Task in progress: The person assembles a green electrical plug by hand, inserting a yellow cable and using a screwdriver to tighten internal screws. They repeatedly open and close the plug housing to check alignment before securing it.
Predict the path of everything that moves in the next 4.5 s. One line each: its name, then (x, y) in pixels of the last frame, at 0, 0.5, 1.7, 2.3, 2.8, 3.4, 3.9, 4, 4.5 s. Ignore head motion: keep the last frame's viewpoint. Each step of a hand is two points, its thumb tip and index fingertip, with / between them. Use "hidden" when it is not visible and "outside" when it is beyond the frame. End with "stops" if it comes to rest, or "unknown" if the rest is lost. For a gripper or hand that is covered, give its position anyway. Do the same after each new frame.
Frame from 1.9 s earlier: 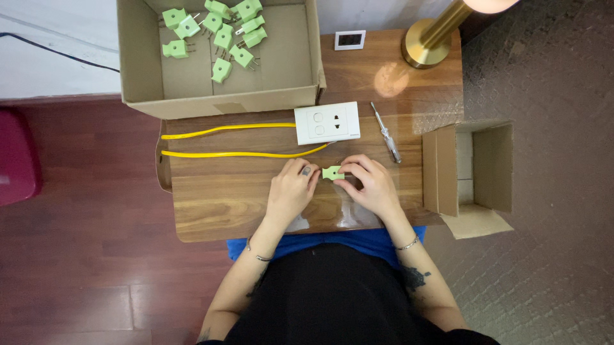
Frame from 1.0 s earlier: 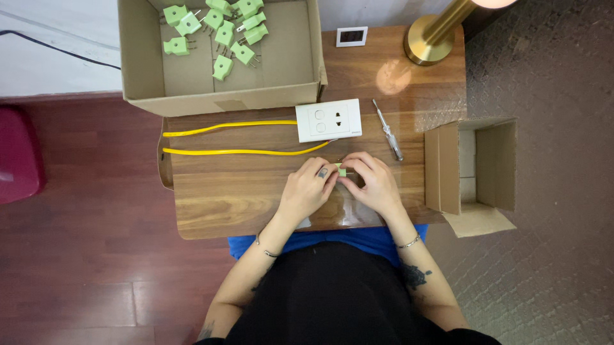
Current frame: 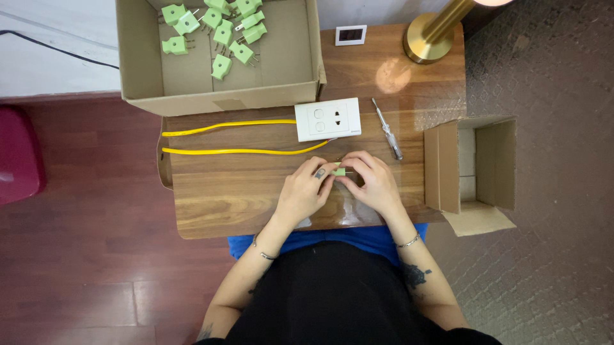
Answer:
light green two-pin plug: (337, 170) (337, 169) (336, 168) (327, 154) (326, 154) (322, 153) (322, 153) (322, 153) (327, 154)
left hand: (332, 177)/(335, 169) (331, 178)/(335, 170) (327, 175)/(331, 167) (325, 163)/(324, 154) stops
right hand: (339, 176)/(341, 166) (338, 177)/(341, 165) (343, 175)/(346, 155) (343, 161)/(340, 159) (342, 156)/(339, 156) (328, 156)/(326, 157) (328, 154)/(326, 155) (328, 155)/(325, 155) (383, 141)/(388, 135)

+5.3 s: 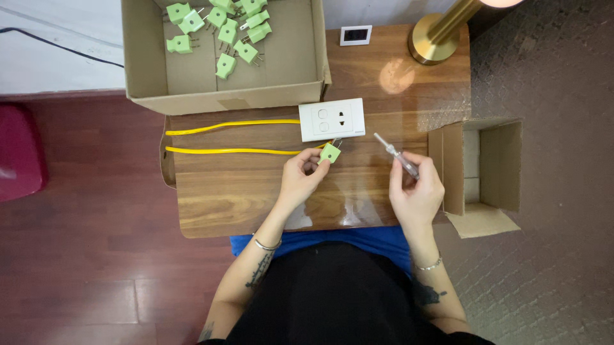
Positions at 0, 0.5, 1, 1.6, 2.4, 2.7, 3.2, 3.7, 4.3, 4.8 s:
clear-handled tester screwdriver: (397, 155) (364, 177) (363, 179) (361, 176) (360, 172) (359, 171) stops
right hand: (396, 162)/(403, 157) (368, 186)/(369, 180) (365, 186)/(366, 181) (366, 185)/(369, 175) (362, 177)/(365, 169) (359, 176)/(364, 166) (361, 176)/(365, 165) (356, 180)/(362, 170) (357, 174)/(371, 178) (360, 177)/(364, 174)

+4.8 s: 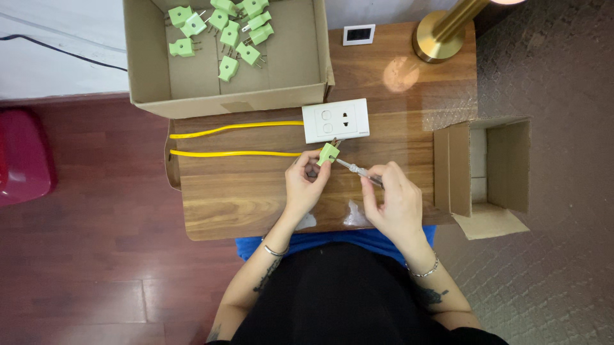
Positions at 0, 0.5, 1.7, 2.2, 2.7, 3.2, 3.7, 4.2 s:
right hand: (364, 179)/(368, 177) (358, 178)/(371, 175) (366, 183)/(369, 173) (357, 177)/(372, 178) (365, 182)/(369, 175) (363, 182)/(367, 176) (354, 178)/(366, 179) (351, 174)/(369, 185)

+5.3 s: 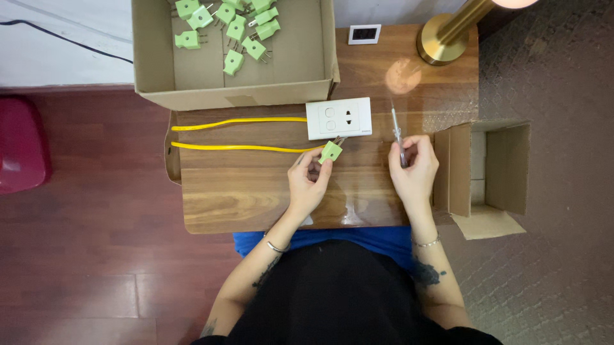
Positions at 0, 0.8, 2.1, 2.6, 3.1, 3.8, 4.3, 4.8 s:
light green two-pin plug: (330, 152) (386, 173) hidden hidden hidden hidden hidden hidden
clear-handled tester screwdriver: (397, 134) (385, 132) stops
light green two-pin plug: (233, 62) (233, 62) (233, 62) (233, 62) (234, 56) (234, 46) (322, 154) (346, 165)
left hand: (326, 160)/(324, 151) (387, 183)/(388, 165) (476, 216)/(476, 219) (458, 192)/(463, 190) (230, 51)/(235, 47) (235, 54)/(229, 44) (326, 166)/(326, 147) (349, 173)/(344, 166)
right hand: (397, 145)/(406, 148) (385, 142)/(396, 140) (412, 137)/(416, 134) (409, 138)/(412, 135) (405, 140)/(406, 138) (404, 140)/(404, 137) (401, 141)/(402, 137) (399, 142)/(400, 137)

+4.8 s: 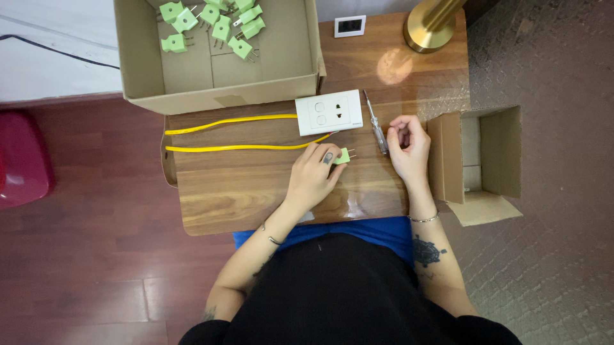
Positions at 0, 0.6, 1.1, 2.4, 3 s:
clear-handled tester screwdriver: (375, 123) (375, 123) (375, 123) (387, 143) (356, 143)
left hand: (342, 165)/(337, 158) (337, 161)/(333, 148) stops
right hand: (392, 131)/(392, 126) (391, 129)/(391, 125) (387, 131)/(387, 126) (376, 139)/(386, 139) (341, 140)/(359, 137)

